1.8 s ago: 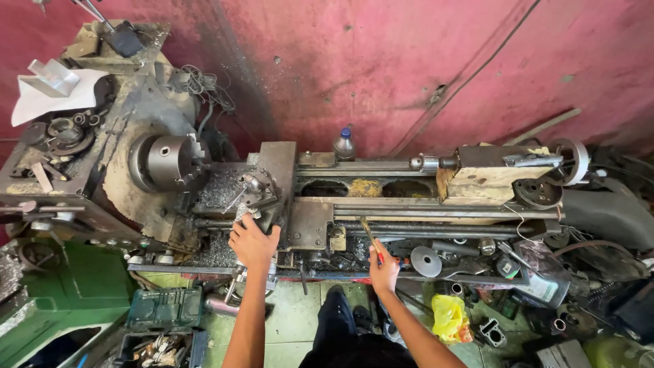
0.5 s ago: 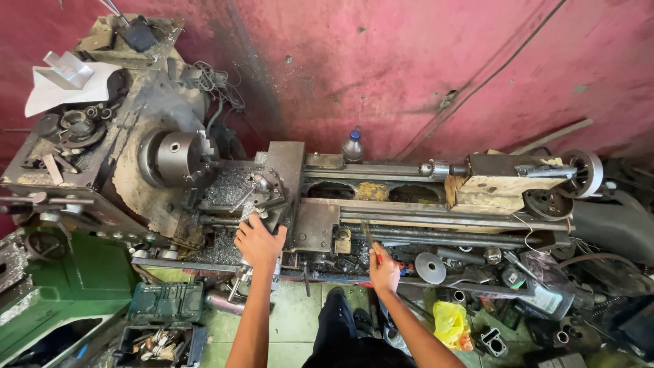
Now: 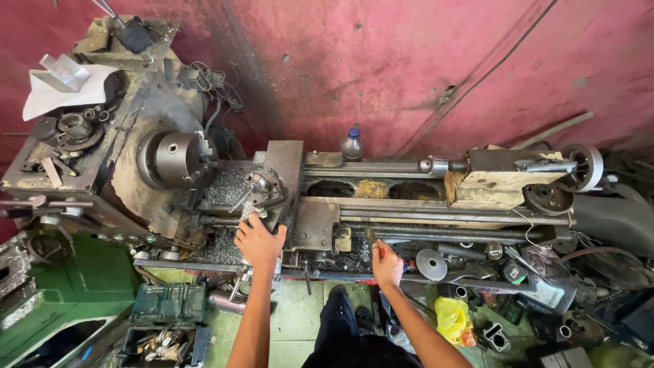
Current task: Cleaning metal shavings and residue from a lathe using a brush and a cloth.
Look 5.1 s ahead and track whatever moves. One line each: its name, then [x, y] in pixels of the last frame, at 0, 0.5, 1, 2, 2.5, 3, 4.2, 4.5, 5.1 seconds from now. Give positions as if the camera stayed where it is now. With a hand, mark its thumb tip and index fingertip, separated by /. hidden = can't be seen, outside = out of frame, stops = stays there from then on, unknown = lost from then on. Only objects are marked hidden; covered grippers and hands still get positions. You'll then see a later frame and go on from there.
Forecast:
small orange-handled brush: [375, 245] [373, 248] [388, 238] [387, 236] [376, 247] [366, 234] [362, 242] [363, 248] [361, 242]
right hand: [376, 247]/[377, 241] [374, 252]/[376, 246] [387, 244]/[390, 237] [386, 240]/[388, 234] [378, 253]/[379, 250] [366, 239]/[368, 231] [360, 249]/[362, 243] [361, 253]/[362, 249] [360, 247]/[360, 242]

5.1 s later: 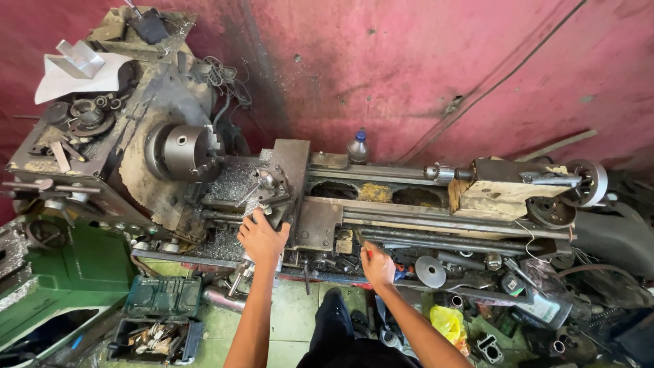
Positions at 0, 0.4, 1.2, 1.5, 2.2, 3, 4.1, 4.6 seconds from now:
small orange-handled brush: [363, 244] [362, 243] [366, 253] [363, 236] [356, 234] [359, 229] [364, 226] [365, 229]
right hand: [361, 250]/[361, 245] [360, 246]/[360, 243] [362, 255]/[362, 251] [360, 236]/[360, 230] [354, 237]/[353, 231] [358, 233]/[354, 230] [362, 230]/[359, 229] [366, 235]/[360, 233]

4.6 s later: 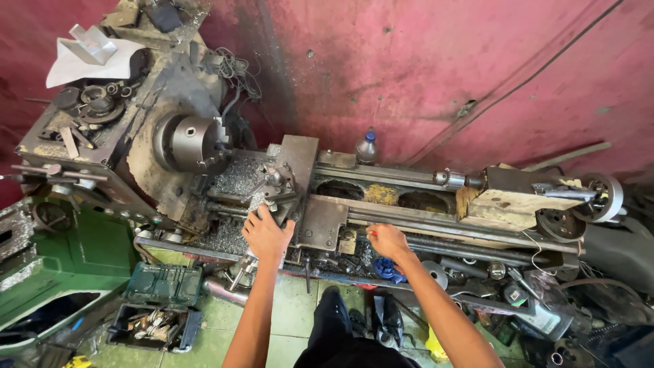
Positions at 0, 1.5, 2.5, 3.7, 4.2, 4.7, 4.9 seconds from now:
small orange-handled brush: [369, 232] [361, 230] [362, 232] [373, 231] [371, 251] [369, 240] [372, 248]
right hand: [369, 238]/[363, 235] [360, 235]/[356, 230] [361, 236]/[354, 230] [370, 236]/[368, 230] [369, 255]/[368, 250] [367, 244]/[366, 238] [369, 251]/[367, 247]

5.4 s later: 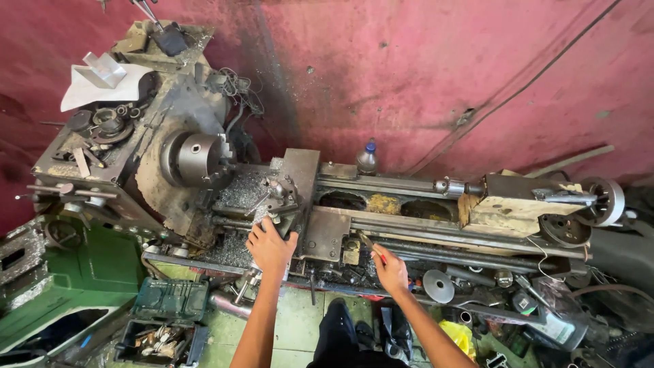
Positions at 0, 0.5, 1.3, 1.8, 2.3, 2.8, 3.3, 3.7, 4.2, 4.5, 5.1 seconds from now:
small orange-handled brush: [373, 248] [377, 267] [376, 270] [380, 258] [385, 249] [382, 268] [378, 275] [374, 250] [374, 263] [381, 254] [400, 252]
right hand: [373, 255]/[371, 245] [375, 266]/[373, 261] [373, 268]/[373, 261] [381, 265]/[383, 256] [385, 257]/[387, 249] [381, 269]/[381, 263] [377, 274]/[377, 268] [373, 258]/[375, 249] [374, 265]/[374, 258] [382, 262]/[383, 254] [399, 255]/[401, 249]

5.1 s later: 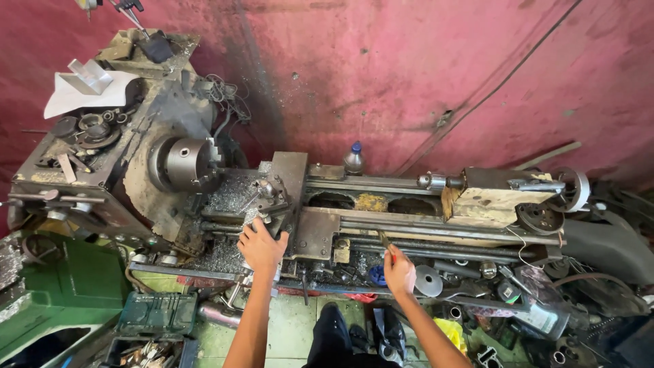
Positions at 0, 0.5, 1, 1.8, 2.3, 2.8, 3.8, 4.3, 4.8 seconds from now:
small orange-handled brush: [388, 247] [385, 266] [386, 248] [392, 249] [393, 256] [394, 255] [396, 262] [401, 252] [405, 255]
left hand: [282, 237]/[260, 224] [281, 236]/[260, 224] [281, 236]/[260, 223] [282, 236]/[261, 221] [282, 236]/[262, 222] [282, 237]/[261, 222] [334, 248]/[326, 234] [339, 253]/[343, 228] [337, 244]/[343, 228]
right hand: [387, 250]/[389, 244] [382, 268]/[383, 267] [384, 248]/[386, 246] [390, 257]/[391, 249] [394, 259]/[394, 257] [393, 260]/[395, 258] [393, 264]/[394, 262] [400, 256]/[402, 251] [406, 258]/[406, 254]

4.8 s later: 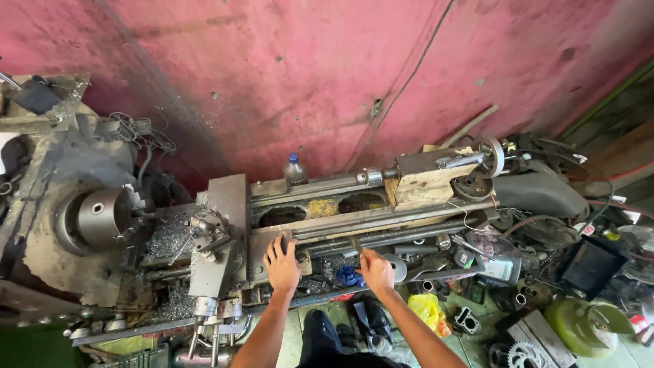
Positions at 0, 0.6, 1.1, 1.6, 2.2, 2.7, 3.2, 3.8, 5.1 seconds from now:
small orange-handled brush: [361, 252] [360, 264] [365, 245] [369, 259] [374, 263] [375, 246] [379, 265] [379, 257] [377, 245]
right hand: [362, 256]/[362, 251] [363, 266]/[364, 262] [365, 255]/[366, 247] [371, 263]/[371, 259] [374, 267]/[375, 262] [377, 255]/[377, 248] [380, 268]/[381, 264] [381, 263]/[382, 257] [379, 253]/[379, 245]

